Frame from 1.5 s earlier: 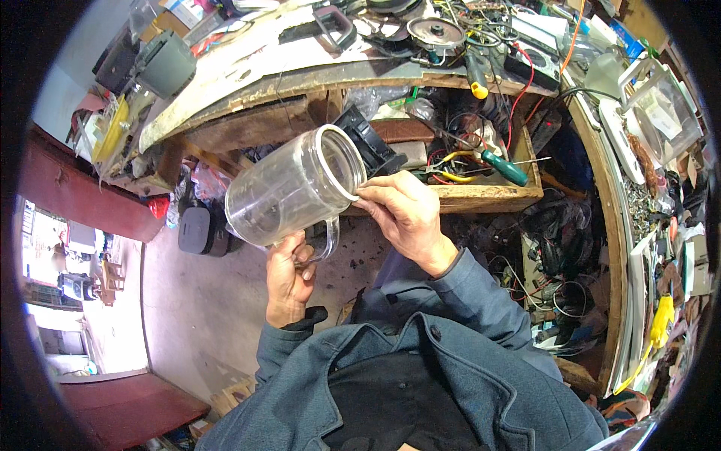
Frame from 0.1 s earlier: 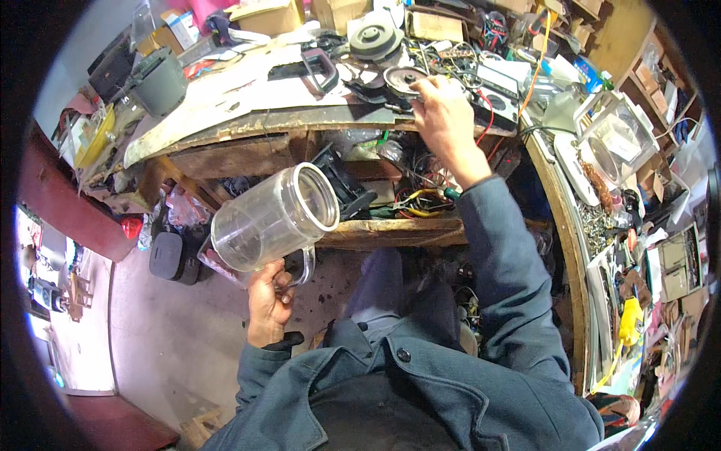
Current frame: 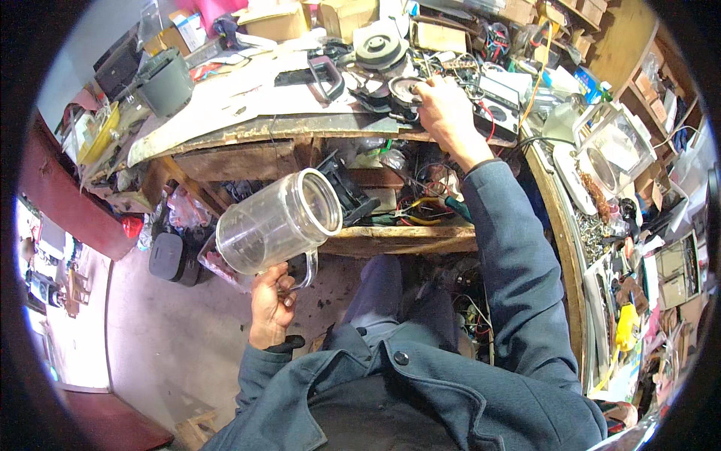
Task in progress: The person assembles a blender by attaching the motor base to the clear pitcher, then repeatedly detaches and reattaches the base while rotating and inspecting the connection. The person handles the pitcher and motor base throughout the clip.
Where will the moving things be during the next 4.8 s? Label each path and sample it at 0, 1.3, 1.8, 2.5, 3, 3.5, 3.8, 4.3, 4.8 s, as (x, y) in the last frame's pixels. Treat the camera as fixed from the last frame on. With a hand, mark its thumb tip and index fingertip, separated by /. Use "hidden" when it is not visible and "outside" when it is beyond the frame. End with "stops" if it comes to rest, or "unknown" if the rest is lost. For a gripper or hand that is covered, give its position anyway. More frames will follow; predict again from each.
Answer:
round metal blender base with wires: (409, 91) (421, 69) (324, 197) (316, 199) (307, 201) (310, 204) (317, 201) (325, 204) (326, 204)
right hand: (425, 101)/(422, 93) (444, 73)/(440, 70) (344, 184)/(329, 173) (346, 184)/(333, 166) (333, 186)/(323, 169) (315, 224)/(317, 168) (317, 233)/(324, 167) (326, 239)/(330, 173) (329, 241)/(334, 175)

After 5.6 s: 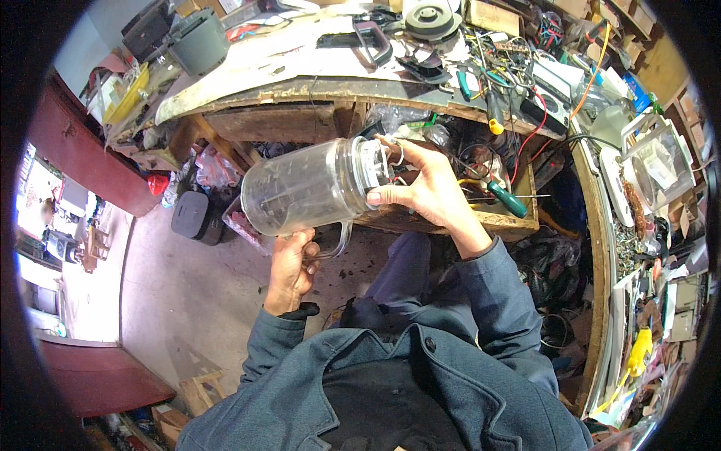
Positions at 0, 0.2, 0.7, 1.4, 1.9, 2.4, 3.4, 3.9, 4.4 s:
round metal blender base with wires: (372, 167) (372, 166) (372, 169) (373, 169) (378, 176) stops
right hand: (370, 201)/(381, 140) (370, 199)/(382, 141) (371, 202)/(380, 143) (371, 201)/(380, 145) (370, 180)/(388, 167) (374, 175)/(389, 175) (365, 190)/(387, 150) (374, 208)/(381, 145) (371, 189)/(389, 153)

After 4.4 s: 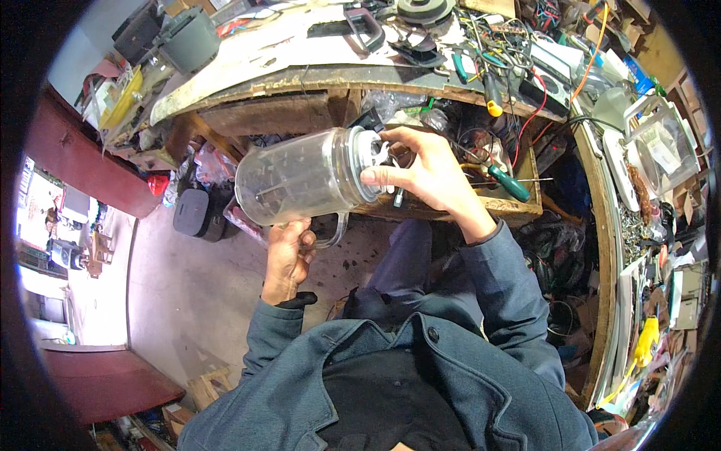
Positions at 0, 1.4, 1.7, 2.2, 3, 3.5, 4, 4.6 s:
round metal blender base with wires: (371, 161) (379, 165) (379, 166) (373, 160) (401, 125) (453, 40) stops
right hand: (366, 177)/(385, 139) (374, 186)/(384, 144) (376, 191)/(385, 143) (369, 176)/(381, 136) (396, 141)/(413, 98) (449, 47)/(460, 25) (396, 103)/(403, 75) (358, 190)/(369, 122)

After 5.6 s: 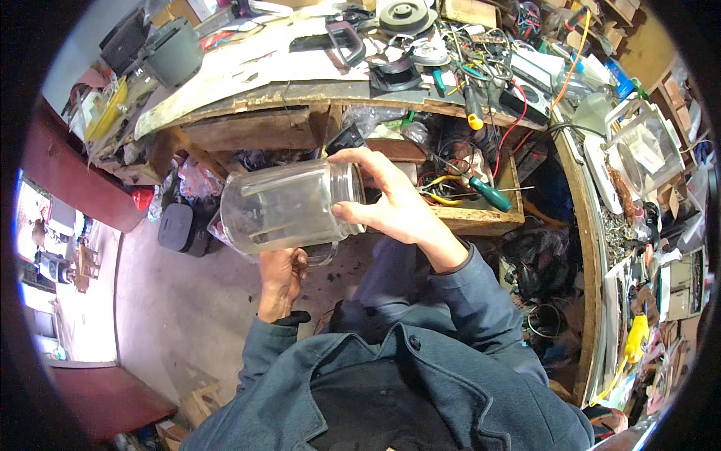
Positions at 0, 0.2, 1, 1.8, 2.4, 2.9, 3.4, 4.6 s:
clear glass blender pitcher: (292, 206) (290, 208) (294, 209) (291, 203) (291, 195) (294, 187) (295, 184) (296, 180)
left hand: (293, 237)/(295, 236) (293, 239)/(294, 235) (293, 240)/(294, 237) (295, 239)/(293, 239) (290, 235)/(285, 237) (263, 244)/(249, 240) (337, 232)/(319, 232) (336, 224)/(318, 232)
right hand: (340, 211)/(338, 161) (339, 216)/(335, 166) (343, 219)/(341, 171) (343, 234)/(349, 147) (340, 230)/(342, 142) (336, 216)/(352, 141) (336, 213)/(354, 142) (354, 203)/(359, 193)

